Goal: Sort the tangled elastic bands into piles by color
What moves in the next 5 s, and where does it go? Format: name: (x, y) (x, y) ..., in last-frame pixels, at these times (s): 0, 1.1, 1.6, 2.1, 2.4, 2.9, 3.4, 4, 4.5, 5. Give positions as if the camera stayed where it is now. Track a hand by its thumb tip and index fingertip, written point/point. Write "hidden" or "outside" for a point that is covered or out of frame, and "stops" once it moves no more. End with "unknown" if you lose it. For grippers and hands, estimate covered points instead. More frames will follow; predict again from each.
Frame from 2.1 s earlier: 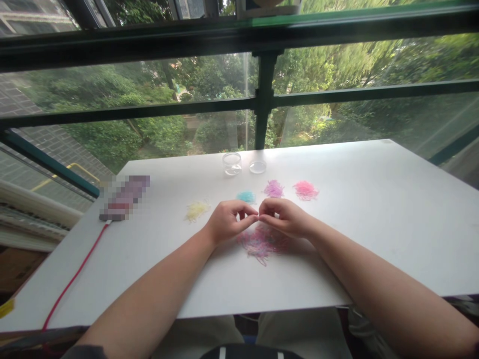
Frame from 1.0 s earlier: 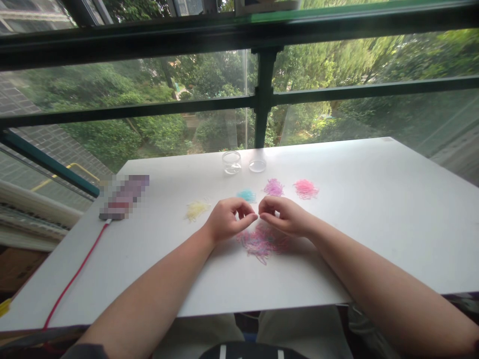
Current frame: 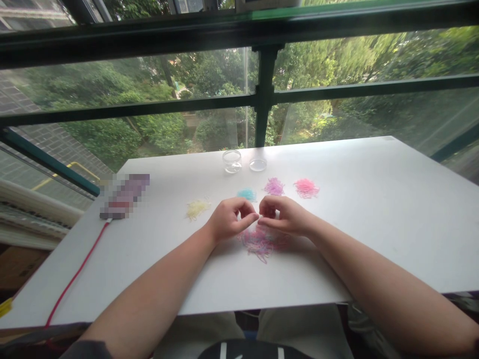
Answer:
left hand: (257, 216)/(253, 218) (255, 209)/(252, 213) (256, 216)/(256, 214) (255, 216)/(257, 216) (257, 217)/(256, 216) (259, 217)/(254, 215) (259, 217)/(254, 216) (260, 223)/(259, 209) (259, 218)/(258, 215) (258, 216)/(257, 216)

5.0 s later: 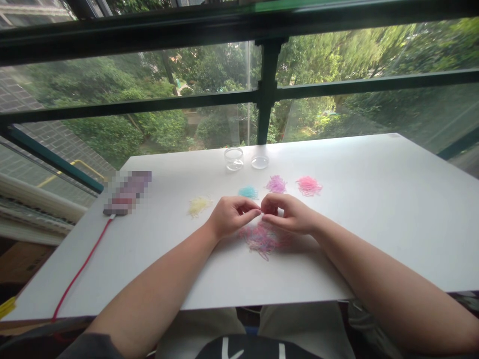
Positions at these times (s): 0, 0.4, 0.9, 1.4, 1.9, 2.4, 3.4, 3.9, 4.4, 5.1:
right hand: (264, 219)/(266, 217) (265, 215)/(266, 216) (267, 216)/(266, 217) (265, 217)/(268, 218) (268, 215)/(269, 216) (267, 217)/(269, 218) (263, 219)/(268, 222) (266, 212)/(268, 217) stops

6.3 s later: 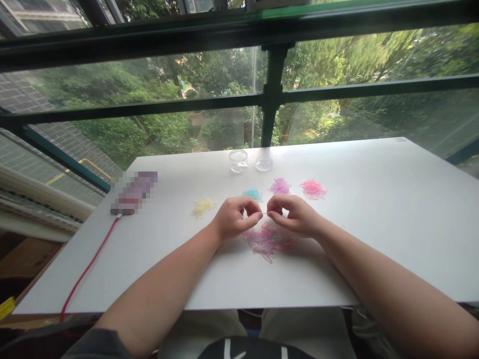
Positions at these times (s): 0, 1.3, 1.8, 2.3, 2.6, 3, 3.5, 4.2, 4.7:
purple-pink elastic band: (265, 213) (275, 201) (274, 203) (278, 198) stops
right hand: (271, 215)/(273, 218) (283, 201)/(281, 203) (283, 202)/(282, 205) (290, 192)/(288, 193) (291, 190)/(285, 189) (291, 185)/(287, 186) (290, 185)/(287, 186) (290, 188)/(284, 191) (290, 189)/(284, 191)

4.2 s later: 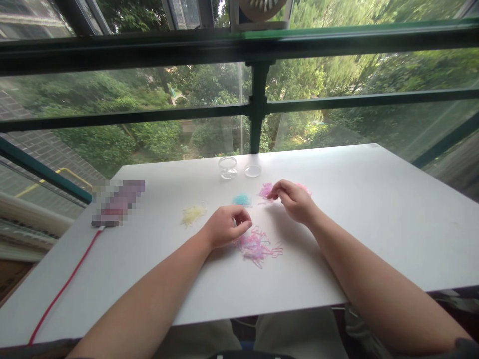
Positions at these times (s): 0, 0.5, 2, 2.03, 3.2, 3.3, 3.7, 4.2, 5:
right hand: (277, 193)/(272, 196) (278, 194)/(272, 196) (260, 222)/(259, 225) (260, 222)/(259, 225) (261, 221)/(260, 223) (261, 221)/(260, 223) (261, 221)/(261, 224) (262, 220)/(258, 223) (261, 222)/(262, 225)

